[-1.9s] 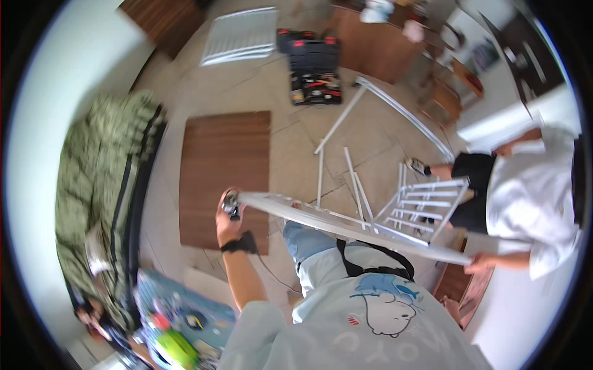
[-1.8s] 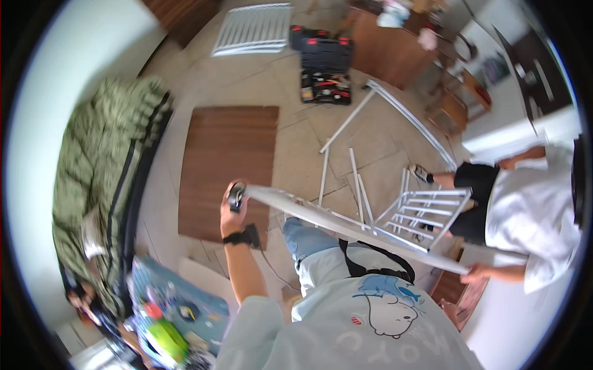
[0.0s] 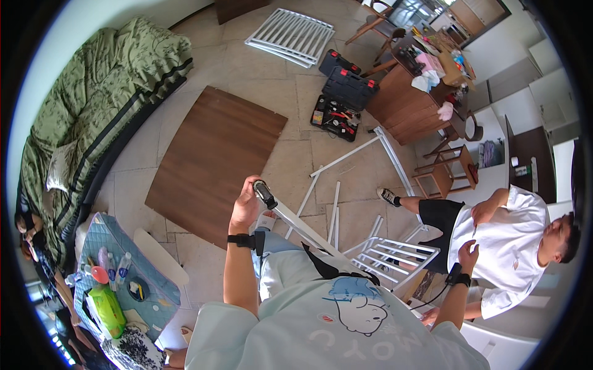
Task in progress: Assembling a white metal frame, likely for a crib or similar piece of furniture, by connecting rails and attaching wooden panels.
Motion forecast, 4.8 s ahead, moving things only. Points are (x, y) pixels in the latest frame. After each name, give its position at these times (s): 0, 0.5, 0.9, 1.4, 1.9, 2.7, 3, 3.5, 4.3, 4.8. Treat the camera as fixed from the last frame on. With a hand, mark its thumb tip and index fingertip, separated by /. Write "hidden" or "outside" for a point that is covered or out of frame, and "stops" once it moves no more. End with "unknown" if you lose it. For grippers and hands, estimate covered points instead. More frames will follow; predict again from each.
white metal crib frame section: (320, 245) (315, 242) (309, 237) (309, 242) (290, 235) (319, 234) (339, 241) (362, 267) (375, 279) (379, 288)
black caster wheel: (265, 194) (256, 197) (245, 192) (247, 185) (244, 194) (253, 183) (258, 169) (261, 184) stops
black caster wheel: hidden hidden hidden hidden hidden hidden hidden (410, 187) (416, 274) (403, 304)
black caster stem sleeve: hidden hidden hidden hidden hidden hidden hidden (394, 190) (405, 288) (396, 301)
left hand: (248, 183)/(262, 181) (255, 189)/(264, 182) (248, 197)/(265, 187) (255, 193)/(264, 187) (262, 199)/(264, 184) (266, 198)/(266, 185) (261, 187)/(261, 177) (323, 244)/(323, 230) (351, 270)/(364, 256) (356, 278)/(364, 271)
right hand: (476, 243)/(474, 241) (293, 203)/(279, 183) (265, 200)/(260, 185) (259, 196)/(266, 185) (258, 200)/(264, 187) (289, 221)/(294, 201) (317, 243)/(323, 230) (322, 249)/(327, 238) (443, 300)/(443, 292) (418, 309)/(410, 310)

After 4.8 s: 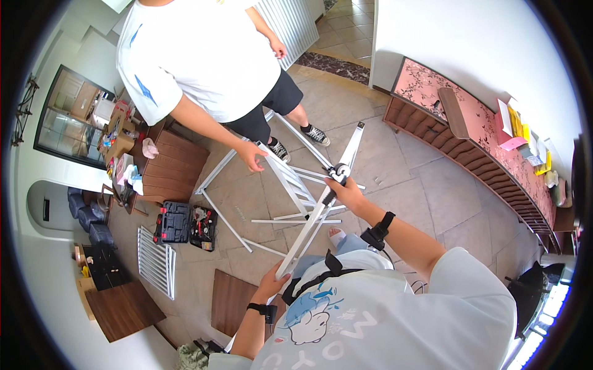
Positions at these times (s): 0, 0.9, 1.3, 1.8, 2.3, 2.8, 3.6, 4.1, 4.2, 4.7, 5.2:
white metal crib frame section: (312, 225) (307, 203) (311, 215) (312, 214) (315, 221) (308, 226) (312, 231) (312, 220) (310, 219) (293, 260) (293, 260)
black caster wheel: (339, 174) (393, 182) (387, 153) (372, 154) (369, 153) (360, 143) (370, 134) (315, 167) (312, 167) (331, 145) (331, 145)
black caster stem sleeve: (329, 197) (376, 201) (376, 173) (377, 172) (365, 176) (357, 170) (366, 161) (324, 182) (320, 185) (329, 162) (334, 160)
left hand: (288, 274)/(285, 260) (279, 263)/(275, 249) (289, 257)/(281, 246) (299, 240)/(290, 232) (305, 244)/(298, 237) (304, 241)/(295, 230) (310, 245)/(300, 237) (314, 213)/(311, 211) (314, 211)/(311, 208) (332, 160)/(324, 160) (325, 160)/(332, 169)
right hand: (326, 180)/(333, 186) (385, 182)/(381, 195) (375, 153)/(377, 164) (371, 162)/(374, 159) (360, 153)/(364, 163) (350, 141)/(356, 157) (360, 136)/(364, 151) (313, 172)/(327, 170) (310, 170)/(327, 172) (324, 148)/(336, 160) (323, 150)/(335, 159)

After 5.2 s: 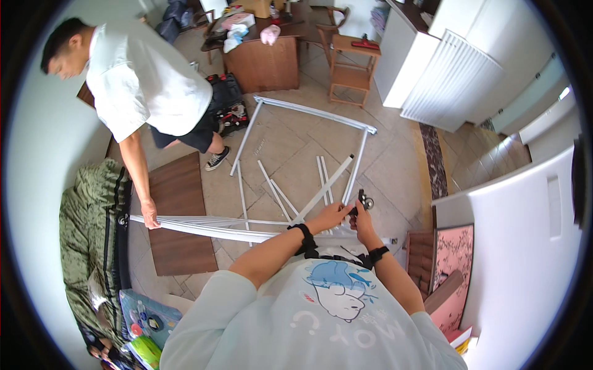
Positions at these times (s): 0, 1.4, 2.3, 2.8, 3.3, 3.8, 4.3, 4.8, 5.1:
black caster wheel: (365, 202) (350, 206) (353, 204) (355, 204) (355, 204) (355, 205) (355, 202) stops
black caster stem sleeve: (353, 212) (335, 215) (345, 215) (344, 220) (344, 220) (345, 219) (345, 216) (342, 220) (340, 214)
left hand: (349, 206)/(344, 215) (333, 205)/(334, 214) (340, 208)/(339, 207) (343, 210)/(346, 208) (348, 213)/(348, 210) (347, 222)/(350, 209) (345, 216)/(348, 206) stops
right hand: (358, 199)/(355, 214) (342, 213)/(342, 217) (350, 210)/(347, 213) (353, 209)/(349, 213) (353, 208)/(350, 212) (353, 210)/(350, 211) stops

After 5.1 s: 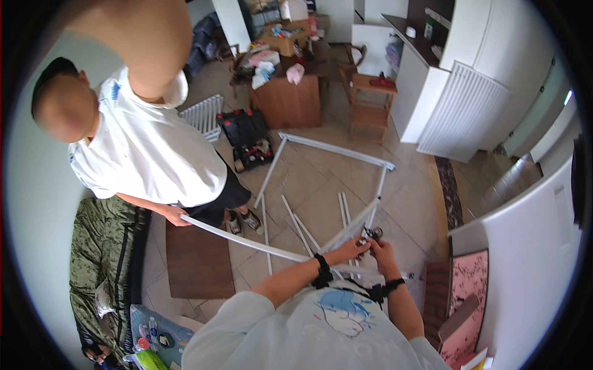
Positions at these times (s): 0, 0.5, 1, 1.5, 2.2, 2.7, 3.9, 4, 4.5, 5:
white metal crib frame section: (283, 253) (283, 253) (283, 253) (283, 253) (283, 253) (283, 253) (303, 261) (306, 262) (298, 262) (291, 262)
black caster wheel: (373, 234) (376, 236) (374, 236) (375, 237) (383, 236) (382, 236) (416, 273) (415, 273) (409, 274) (416, 277)
black caster stem sleeve: (362, 246) (365, 249) (363, 244) (364, 247) (287, 197) (259, 196) hidden hidden hidden hidden
left hand: (368, 246)/(368, 241) (369, 243)/(369, 241) (367, 250)/(367, 245) (367, 249)/(368, 246) (283, 197)/(288, 197) (252, 194)/(260, 193) (401, 279)/(399, 273) (405, 280)/(405, 273) (404, 280)/(404, 273) (409, 282)/(411, 274)
right hand: (370, 240)/(368, 244) (372, 240)/(369, 244) (372, 241)/(368, 245) (371, 242)/(368, 246) (379, 239)/(374, 244) (375, 240)/(374, 245) (411, 282)/(418, 271) stops

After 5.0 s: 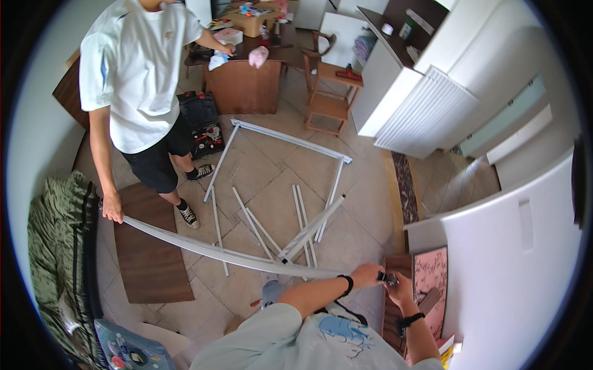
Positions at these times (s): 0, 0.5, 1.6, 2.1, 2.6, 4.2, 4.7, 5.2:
white metal crib frame section: (250, 263) (248, 264) (260, 265) (300, 273) (310, 278) (258, 268) (273, 267) (276, 268)
right hand: (386, 283)/(389, 275) (392, 277)/(398, 278) (386, 273)/(392, 277) (379, 274)/(385, 282) (377, 283)/(384, 283) (384, 277)/(384, 273) (387, 280)/(385, 281) (396, 285)/(402, 269)

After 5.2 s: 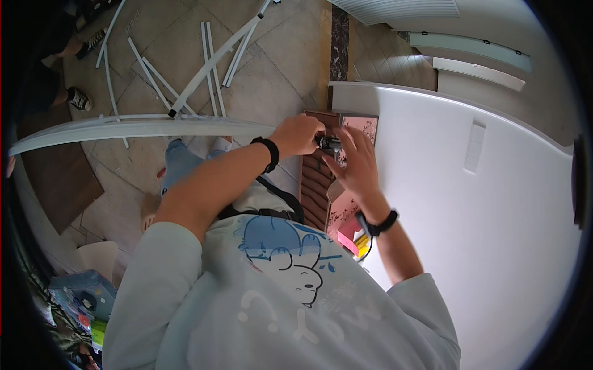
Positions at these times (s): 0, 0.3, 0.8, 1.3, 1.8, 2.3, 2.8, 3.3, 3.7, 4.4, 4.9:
white metal crib frame section: (162, 128) (168, 123) (171, 123) (170, 122) (174, 124) (177, 126) (164, 127) (163, 124) (159, 128) (157, 128) (163, 129)
black caster wheel: (329, 144) (323, 136) (328, 142) (332, 145) (332, 150) (332, 151) (328, 148) (337, 132) (332, 135) (313, 135) (310, 130)
left hand: (314, 143)/(319, 135) (315, 140)/(319, 132) (317, 141)/(319, 134) (314, 137)/(323, 124) (320, 137)/(324, 126) (321, 139)/(321, 131) (313, 117)/(315, 118) (311, 110)/(313, 111) (310, 117)/(312, 117) (301, 144)/(311, 135) (297, 136)/(302, 125)
right hand: (333, 154)/(344, 133) (322, 146)/(324, 135) (324, 147)/(328, 141) (326, 144)/(334, 140) (328, 138)/(335, 135) (326, 136)/(330, 144) (333, 150)/(327, 137) (319, 133)/(325, 142) (317, 142)/(325, 140) (299, 146)/(305, 143) (300, 145)/(304, 135)

